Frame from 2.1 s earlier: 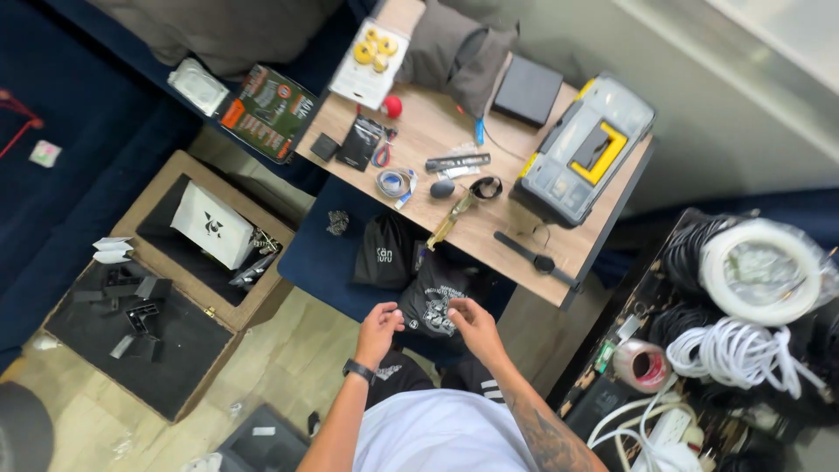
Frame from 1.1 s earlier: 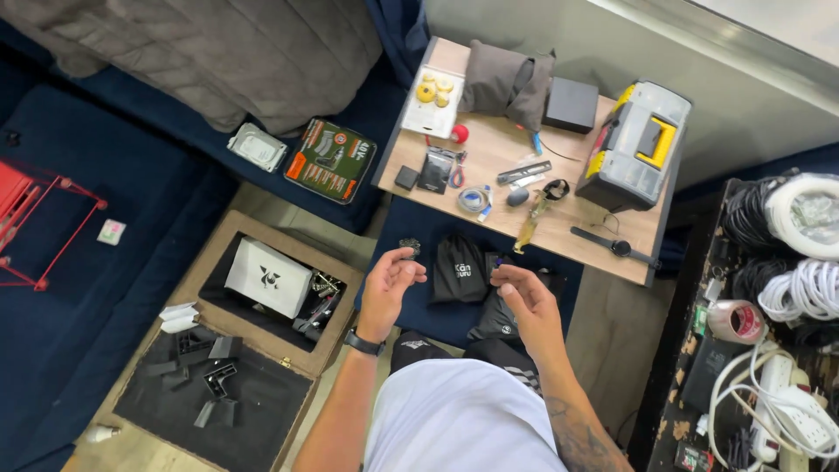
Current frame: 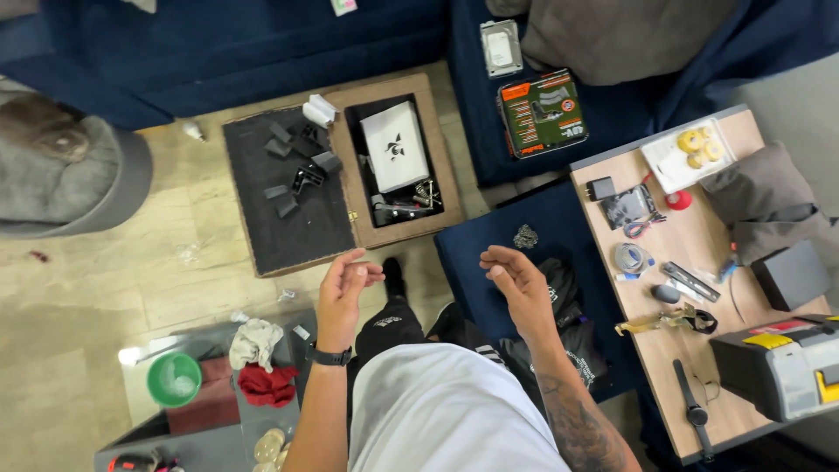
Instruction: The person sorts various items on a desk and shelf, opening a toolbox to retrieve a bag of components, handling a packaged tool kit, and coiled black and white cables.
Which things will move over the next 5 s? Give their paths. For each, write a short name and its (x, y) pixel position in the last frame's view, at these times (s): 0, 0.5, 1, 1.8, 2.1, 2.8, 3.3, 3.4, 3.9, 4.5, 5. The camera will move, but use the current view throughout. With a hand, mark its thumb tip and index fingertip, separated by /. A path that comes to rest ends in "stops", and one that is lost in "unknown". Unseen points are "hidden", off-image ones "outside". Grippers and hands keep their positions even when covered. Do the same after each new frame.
grey and yellow toolbox: (780, 367) (780, 367) (780, 367) (780, 367) (780, 367) (772, 352) (768, 356) (764, 356) (786, 357) (802, 384) (781, 389)
left hand: (362, 268)/(364, 250) (304, 188)/(310, 175) (394, 143)/(406, 137) (600, 260)/(606, 252) (658, 275)/(664, 272) (766, 356)/(722, 329) (806, 365)/(745, 320) (812, 366)/(752, 323) (802, 363)/(763, 320) outside (790, 360)/(796, 335)
right hand: (494, 267)/(489, 248) (449, 214)/(449, 197) (515, 251)/(521, 239) (731, 425)/(742, 412) outside outside (780, 290)/(776, 302) (766, 287)/(768, 297) (818, 276)/(814, 292) outside outside

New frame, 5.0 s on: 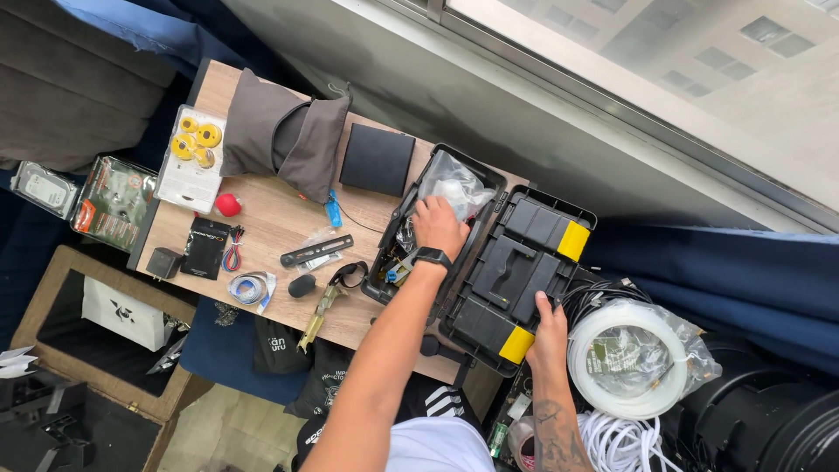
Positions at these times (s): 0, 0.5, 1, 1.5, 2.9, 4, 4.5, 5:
grey and yellow toolbox: (475, 258) (479, 256) (481, 258) (482, 263) (445, 239) (429, 243) stops
crumpled clear bag with white parts: (458, 187) (417, 264) (422, 266) (422, 266) hidden hidden hidden hidden
small clear zip bag of components: hidden hidden hidden hidden (343, 244) outside outside outside
left hand: (460, 227)/(440, 206) (416, 306)/(413, 293) (446, 205)/(440, 196) (447, 200)/(438, 167) (326, 234)/(333, 246) outside outside outside
right hand: (536, 291)/(543, 286) (536, 290)/(542, 285) (538, 294)/(539, 286) (535, 296)/(537, 287) (453, 296)/(456, 268) outside outside outside

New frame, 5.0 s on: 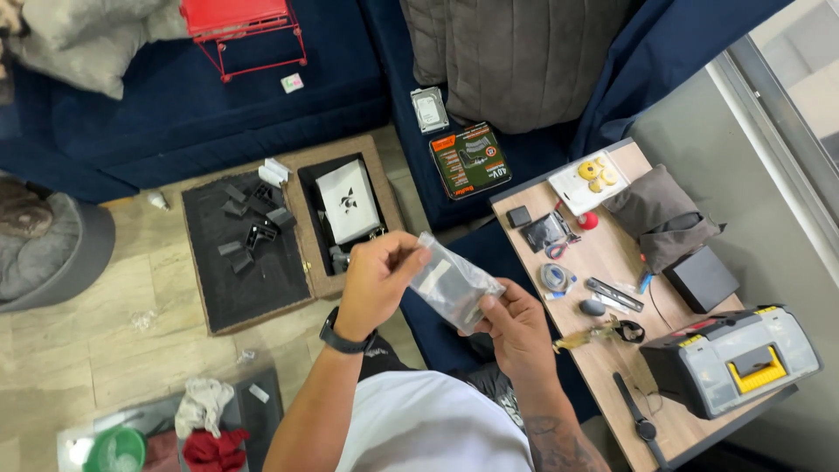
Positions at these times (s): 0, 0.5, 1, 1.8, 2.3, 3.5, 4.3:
small clear zip bag of components: (454, 283) (403, 206) (457, 216) (457, 239) (462, 198) (476, 133) hidden
green Bauker tool kit tin: (469, 160) (469, 160) (469, 160) (475, 158) (475, 125) (479, 178) (478, 171)
left hand: (430, 248)/(426, 259) (386, 156)/(387, 167) (448, 219)/(453, 213) (447, 171)/(440, 177) (445, 117)/(444, 119) (474, 150)/(472, 134) (475, 128)/(473, 129)
right hand: (485, 299)/(478, 282) (424, 231)/(428, 222) (451, 240)/(451, 237) (463, 236)/(461, 238) (467, 194)/(474, 202) (480, 208)/(487, 213) (481, 209)/(488, 215)

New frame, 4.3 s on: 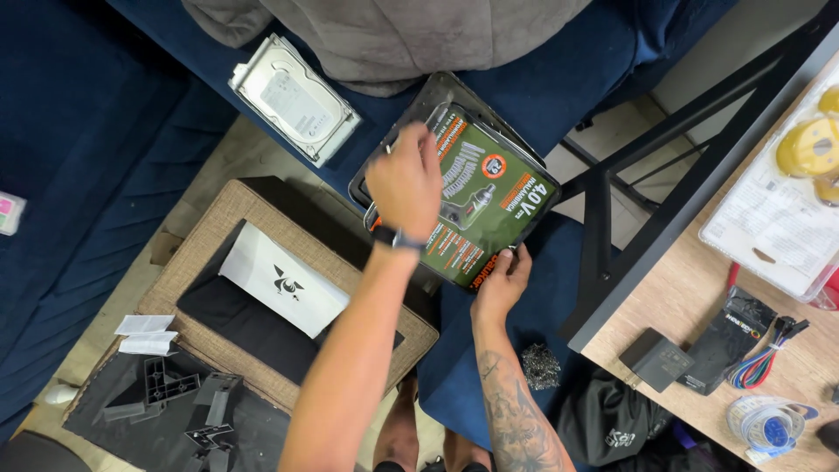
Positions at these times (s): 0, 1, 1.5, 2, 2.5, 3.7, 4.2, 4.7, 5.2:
green Bauker tool kit tin: (475, 197) (453, 210) stops
left hand: (431, 137)/(425, 137) outside unknown

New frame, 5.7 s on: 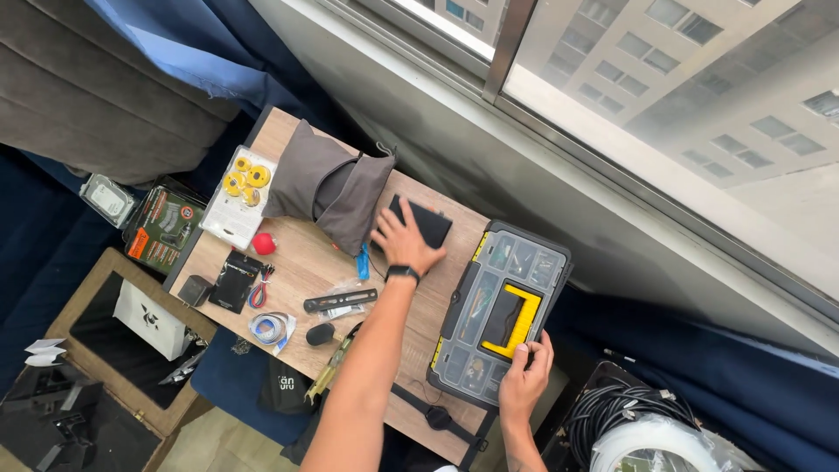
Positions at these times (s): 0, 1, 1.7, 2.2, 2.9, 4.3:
black square box: (419, 226) (410, 248) stops
left hand: (443, 248)/(401, 199) (352, 372)/(326, 359) (228, 458)/(202, 448) outside outside outside
right hand: (522, 347)/(521, 348) (424, 250)/(430, 238) (328, 400)/(332, 384) outside outside outside

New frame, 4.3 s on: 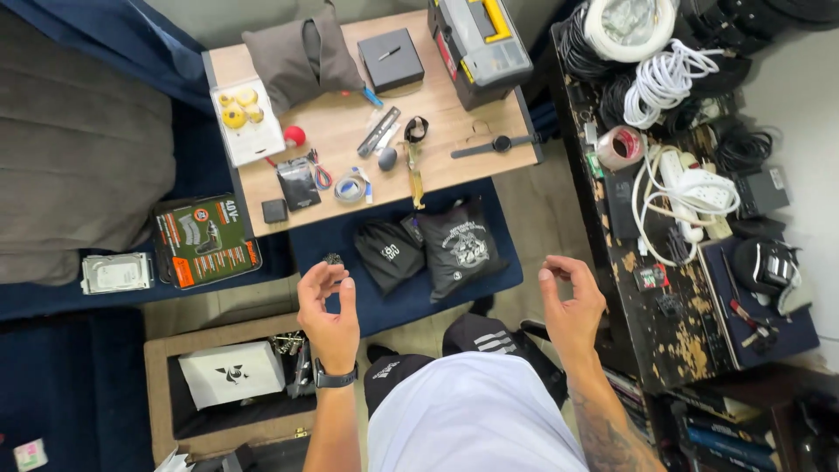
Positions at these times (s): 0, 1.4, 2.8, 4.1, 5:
grey and yellow toolbox: (478, 42) (478, 37) (480, 11) stops
left hand: (346, 279)/(324, 265) (479, 81)/(462, 88) (389, 64)/(385, 66) (462, 43)/(457, 44) (462, 181)/(472, 185)
right hand: (544, 268)/(548, 260) (432, 1)/(431, 0) outside (436, 7)/outside (489, 103)/(499, 105)

